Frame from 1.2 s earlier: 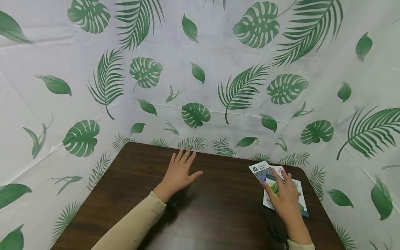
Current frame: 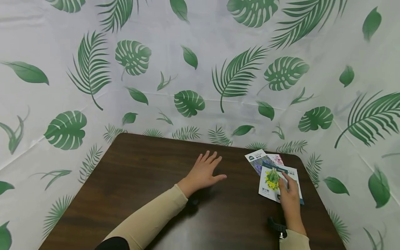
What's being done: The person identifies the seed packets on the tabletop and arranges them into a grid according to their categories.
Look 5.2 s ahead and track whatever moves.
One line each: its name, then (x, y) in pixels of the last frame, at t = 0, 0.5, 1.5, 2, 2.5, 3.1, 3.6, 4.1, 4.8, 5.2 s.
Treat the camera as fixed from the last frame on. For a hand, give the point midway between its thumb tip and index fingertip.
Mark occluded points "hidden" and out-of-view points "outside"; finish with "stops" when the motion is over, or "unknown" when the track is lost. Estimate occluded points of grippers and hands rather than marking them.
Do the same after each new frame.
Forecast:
yellow flower seed packet: (272, 183) (273, 183) (271, 184) (266, 186) (257, 187) (240, 186) (235, 183) (224, 178) (213, 173) (206, 171)
left hand: (225, 166) (241, 173) (267, 192) (265, 196) (257, 195) (248, 192) (242, 190) (231, 184) (221, 178) (214, 175)
right hand: (283, 176) (287, 177) (283, 179) (281, 180) (280, 181) (277, 182) (274, 182) (272, 183) (260, 179) (260, 180)

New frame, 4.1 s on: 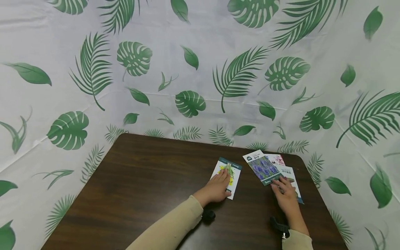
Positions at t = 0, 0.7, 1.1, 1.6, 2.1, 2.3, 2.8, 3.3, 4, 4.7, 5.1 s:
yellow flower seed packet: (225, 178) (214, 173) (207, 171) (202, 167) (199, 166) (198, 166) (193, 163) (182, 158) (170, 154) stops
left hand: (232, 184) (222, 178) (215, 175) (210, 172) (206, 171) (205, 170) (201, 168) (191, 163) (180, 160) stops
right hand: (273, 183) (262, 179) (261, 180) (259, 181) stops

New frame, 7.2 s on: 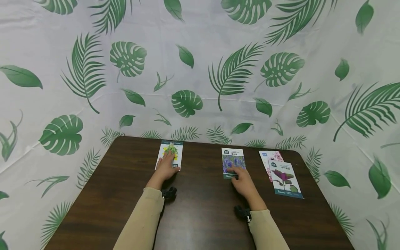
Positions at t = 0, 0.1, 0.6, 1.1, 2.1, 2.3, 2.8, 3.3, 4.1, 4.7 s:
lavender seed packet: (234, 163) (233, 163) (224, 162) (211, 161) (205, 158) (200, 158) stops
right hand: (232, 173) (231, 173) (221, 172) (208, 172) (205, 171) (202, 173) (202, 172) (211, 165) (236, 160) (268, 163)

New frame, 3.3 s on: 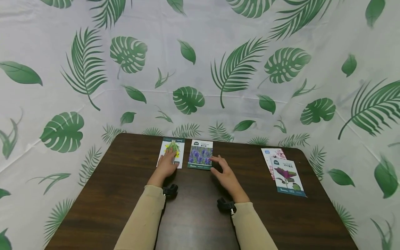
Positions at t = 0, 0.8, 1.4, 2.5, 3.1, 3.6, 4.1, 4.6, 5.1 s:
magenta plant seed packet: (288, 178) (288, 178) (288, 178) (288, 178) (287, 179) (285, 179) (274, 178) (269, 180) (261, 181)
right hand: (213, 163) (238, 158) (271, 161) (293, 173) (290, 177) (293, 175) (288, 173) (276, 173) (266, 172)

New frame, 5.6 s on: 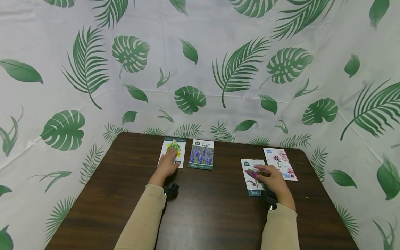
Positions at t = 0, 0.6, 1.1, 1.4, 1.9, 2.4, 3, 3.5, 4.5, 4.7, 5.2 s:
magenta plant seed packet: (257, 177) (249, 173) (244, 173) (240, 175) (230, 184) (223, 189) (217, 193) (201, 198) (175, 205) (174, 202) (170, 202)
right hand: (258, 171) (246, 170) (241, 169) (237, 172) (227, 180) (220, 187) (213, 192) (198, 195) (182, 204) (180, 204) (179, 206)

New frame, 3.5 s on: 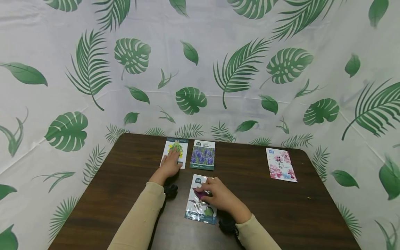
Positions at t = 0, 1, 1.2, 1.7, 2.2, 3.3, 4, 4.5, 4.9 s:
magenta plant seed packet: (202, 198) (176, 205) (175, 203) (172, 202) stops
right hand: (199, 195) (183, 204) (181, 204) (180, 206) (180, 205) (196, 186) (219, 171) (237, 164) (254, 162)

